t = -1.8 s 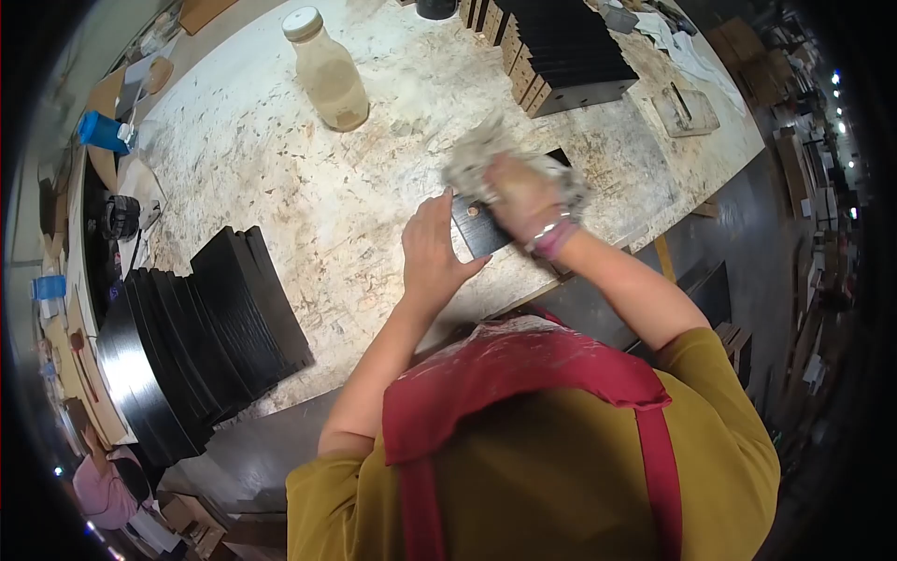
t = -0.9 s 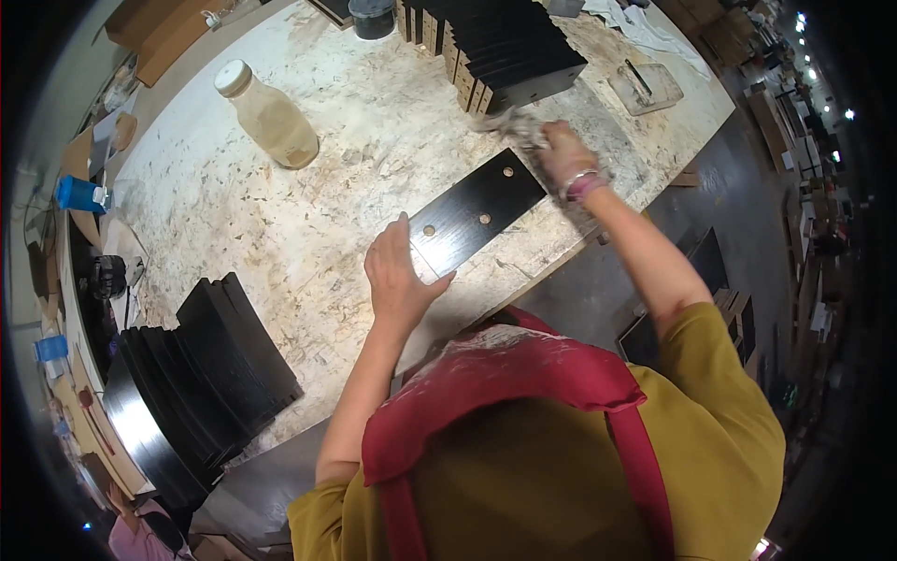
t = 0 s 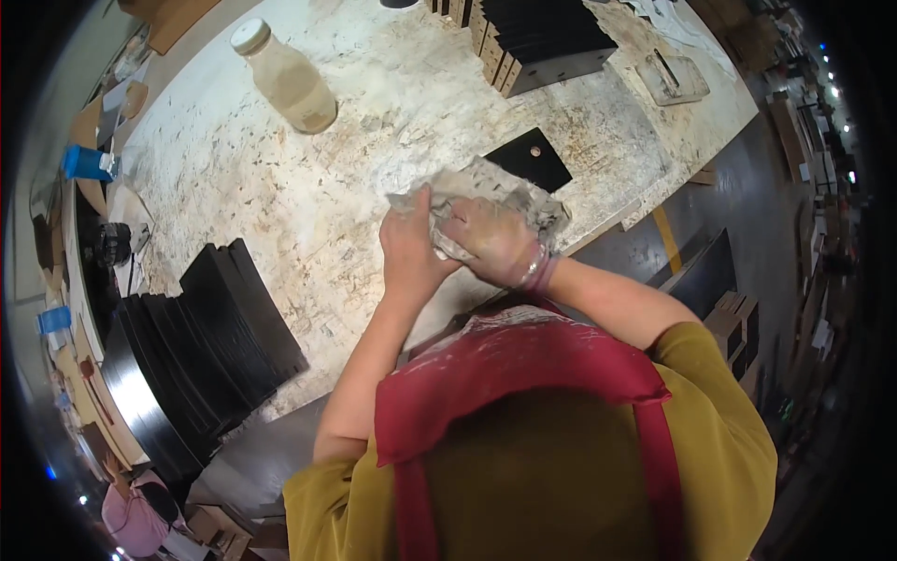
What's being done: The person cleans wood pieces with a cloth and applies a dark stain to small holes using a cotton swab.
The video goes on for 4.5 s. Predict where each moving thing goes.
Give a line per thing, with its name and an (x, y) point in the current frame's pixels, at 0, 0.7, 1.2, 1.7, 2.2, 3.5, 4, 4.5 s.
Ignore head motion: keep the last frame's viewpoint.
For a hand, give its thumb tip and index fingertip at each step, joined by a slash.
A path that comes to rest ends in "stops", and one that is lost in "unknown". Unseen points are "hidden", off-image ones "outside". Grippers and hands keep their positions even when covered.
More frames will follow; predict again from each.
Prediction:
stained white cloth: (484, 196) (496, 133) (544, 113) (577, 131) (611, 141) (567, 138) (568, 132) (561, 128)
black wood piece with three holes: (521, 165) (486, 204) (500, 192) (500, 190) (505, 194) (468, 225) (233, 312) (223, 343)
left hand: (461, 254)/(423, 192) (459, 253)/(428, 191) (459, 254)/(427, 188) (461, 253)/(424, 191) (464, 254)/(447, 188) (422, 264)/(453, 260) (268, 373)/(279, 341) (273, 400)/(273, 372)
right hand: (461, 239)/(453, 229) (518, 158)/(512, 144) (546, 124)/(545, 115) (575, 140)/(581, 124) (613, 141)/(621, 128) (574, 164)/(581, 137) (580, 154)/(585, 140) (579, 156)/(585, 143)

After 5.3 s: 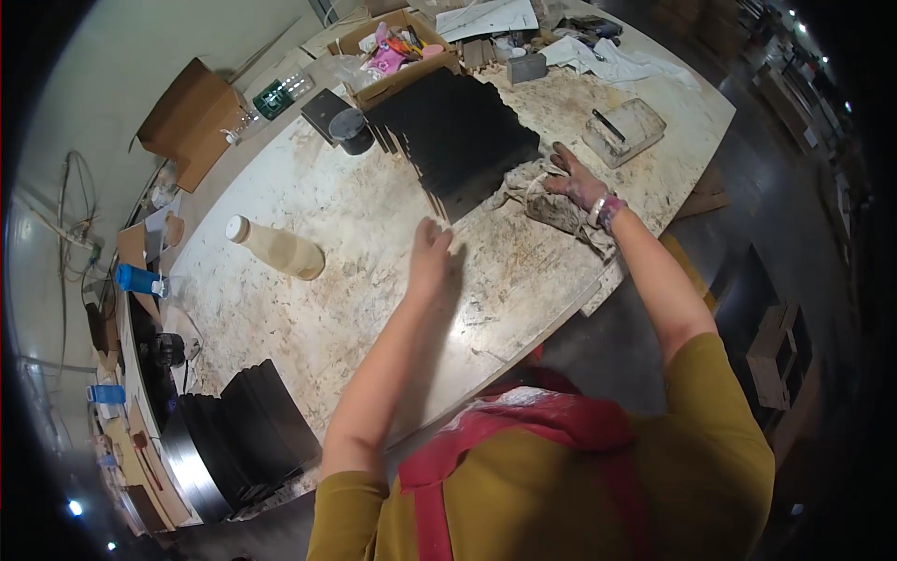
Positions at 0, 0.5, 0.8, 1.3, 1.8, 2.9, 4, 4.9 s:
stained white cloth: (549, 203) (563, 245) (490, 281) (544, 228) (595, 240) (462, 313) (559, 237) (379, 276)
black wood piece with three holes: (491, 185) (475, 265) (474, 338) (486, 304) (458, 289) (484, 279) (470, 312) (245, 426)
left hand: (441, 234)/(428, 222) (438, 276)/(444, 270) (449, 326)/(452, 313) (455, 328)/(454, 310) (420, 318)/(418, 303) (455, 369)/(413, 323) (466, 363)/(428, 314) (276, 434)/(247, 435)
right hand: (539, 183)/(548, 147) (572, 220)/(560, 192) (483, 301)/(473, 286) (542, 246)/(541, 242) (589, 246)/(588, 230) (459, 342)/(453, 334) (565, 254)/(560, 234) (402, 292)/(382, 273)

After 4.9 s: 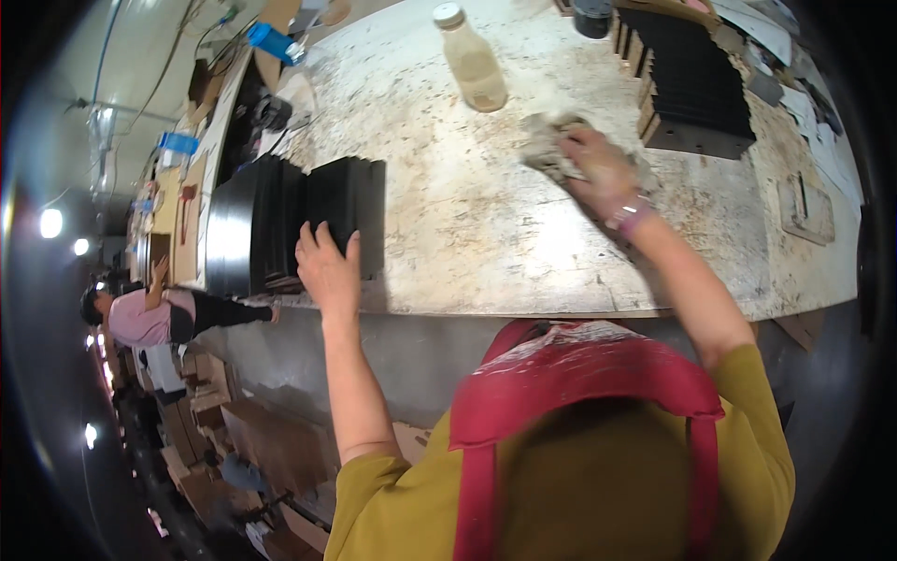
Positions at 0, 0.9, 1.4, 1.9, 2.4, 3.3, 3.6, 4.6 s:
stained white cloth: (563, 151) (734, 247) (739, 255) (738, 222) (671, 228) (743, 236) (713, 253) (667, 259)
plastic bottle with white cap: (474, 65) (474, 65) (474, 65) (474, 65) (474, 65) (474, 65) (467, 66) (628, 186)
black wood piece with three holes: (698, 139) (698, 139) (670, 192) (650, 235) (617, 244) (637, 228) stops
left hand: (353, 237)/(321, 222) (659, 164)/(640, 135) (624, 192)/(629, 191) (596, 237)/(601, 231) (599, 238)/(604, 233) (531, 188)/(531, 197) (485, 79)/(434, 51) (587, 184)/(637, 167)
right hand: (575, 181)/(569, 151) (741, 206)/(758, 185) (742, 218)/(745, 200) (724, 221)/(729, 205) (656, 255)/(653, 241) (778, 234)/(767, 217) (755, 255)/(734, 219) (705, 242)/(681, 216)

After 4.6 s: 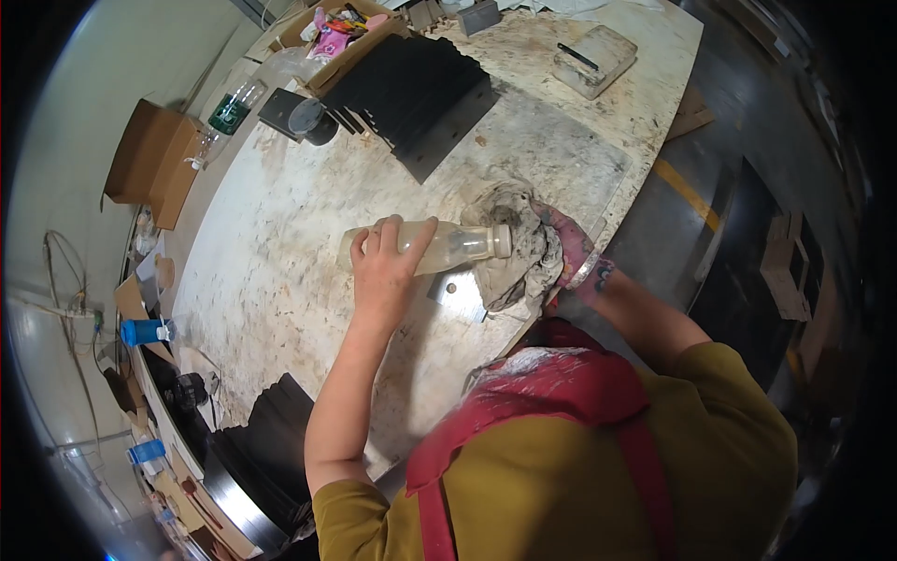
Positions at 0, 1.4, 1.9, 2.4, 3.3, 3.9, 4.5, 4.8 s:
stained white cloth: (519, 250) (455, 233) (547, 148) (514, 170) (491, 242) (505, 179) (536, 170) (529, 161)
plastic bottle with white cap: (428, 247) (283, 253) stops
black wood piece with three holes: (457, 290) (474, 254) (479, 250) (470, 266) (465, 272) (465, 269) (411, 338) (290, 435)
left hand: (409, 267)/(424, 221) (477, 315)/(421, 280) (451, 303)/(454, 290) (422, 306)/(481, 311) (456, 313)/(469, 323) (457, 314)/(464, 324) (414, 393)/(428, 382) (321, 471)/(330, 450)
right hand: (533, 203)/(498, 207) (455, 256)/(449, 244) (540, 158)/(540, 130) (508, 208)/(505, 187) (484, 281)/(470, 262) (499, 211)/(493, 193) (547, 184)/(537, 156) (549, 182)/(536, 155)

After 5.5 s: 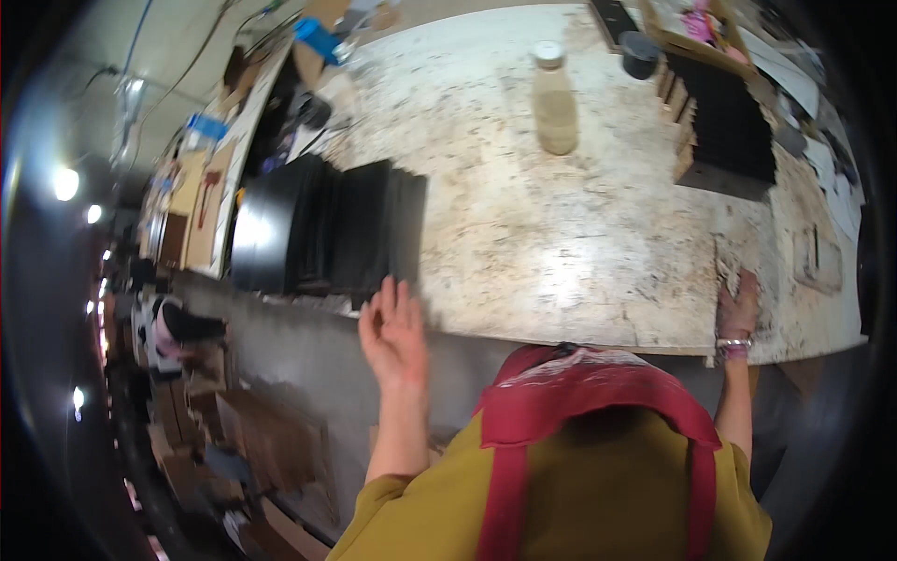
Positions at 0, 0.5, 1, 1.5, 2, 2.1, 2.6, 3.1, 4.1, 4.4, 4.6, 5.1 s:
stained white cloth: (732, 266) (734, 280) (742, 217) (696, 216) (668, 262) (719, 279) (759, 305) (748, 306) (696, 264) (667, 278) (731, 262) (736, 268)
black wood piece with three holes: (723, 181) (723, 181) (711, 175) (651, 271) (637, 282) (664, 270) (679, 259) (663, 267) (641, 270) (667, 261) stops
left hand: (362, 308)/(378, 293) (407, 296)/(407, 285) (674, 179)/(666, 159) (635, 254)/(637, 250) (626, 266)/(628, 258) (625, 267)/(627, 261) (625, 260)/(629, 245) (599, 299)/(614, 239) (610, 306)/(615, 247) (611, 305)/(615, 246) (609, 304)/(611, 244) (635, 311)/(639, 249)
right hand: (725, 288)/(739, 269) (714, 282)/(731, 261) (740, 205)/(754, 183) (664, 262)/(667, 231) (672, 282)/(676, 267) (711, 285)/(718, 274) (754, 299)/(767, 293) (748, 298)/(760, 285) (683, 288)/(686, 270) (653, 291)/(654, 279) (714, 267)/(720, 256) (741, 266)/(753, 245)

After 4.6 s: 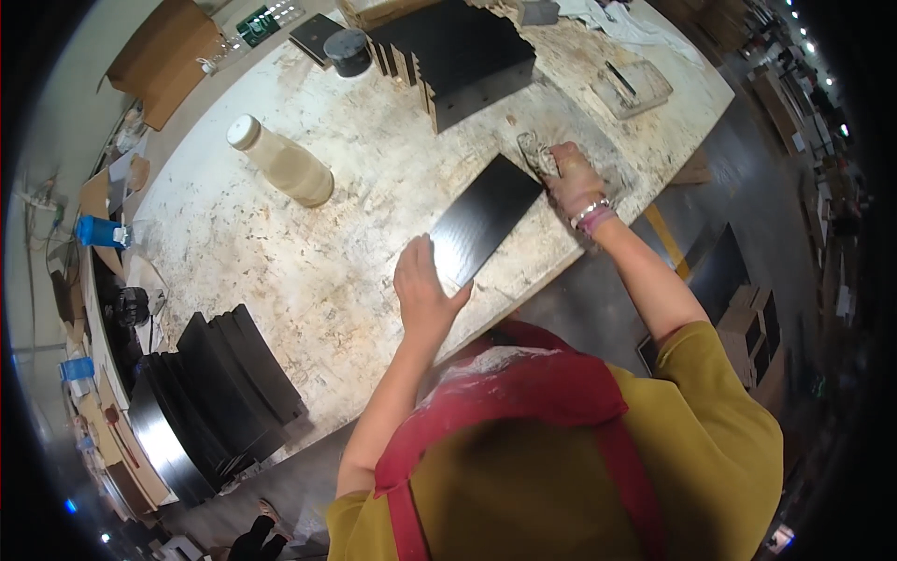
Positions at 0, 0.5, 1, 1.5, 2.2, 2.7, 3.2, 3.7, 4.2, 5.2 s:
stained white cloth: (549, 161) (562, 159) (552, 137) (550, 141) (572, 143) (562, 106) (533, 135) (608, 142) (509, 149) (543, 150)
black wood piece with three holes: (482, 222) (487, 214) (221, 362) (250, 377) hidden hidden hidden hidden hidden hidden
black wood piece with three holes: (484, 95) (484, 95) (484, 95) (484, 95) (486, 148) (508, 185) (494, 199) (491, 198) (475, 212) (437, 225)
left hand: (464, 283)/(423, 236) (492, 270)/(454, 219) (262, 362)/(218, 372) (390, 214)/(354, 193) (454, 168)/(450, 170) (466, 220)/(467, 215) (463, 218)/(467, 218) (444, 262)/(446, 229) (463, 264)/(418, 212) (444, 289)/(393, 247)
right hand: (536, 177)/(536, 164) (564, 154)/(564, 128) (555, 154)/(554, 135) (547, 136)/(549, 100) (578, 123)/(555, 107) (544, 128)/(541, 112) (526, 172)/(524, 150) (608, 129)/(604, 123) (510, 170)/(507, 161) (552, 164)/(549, 137)

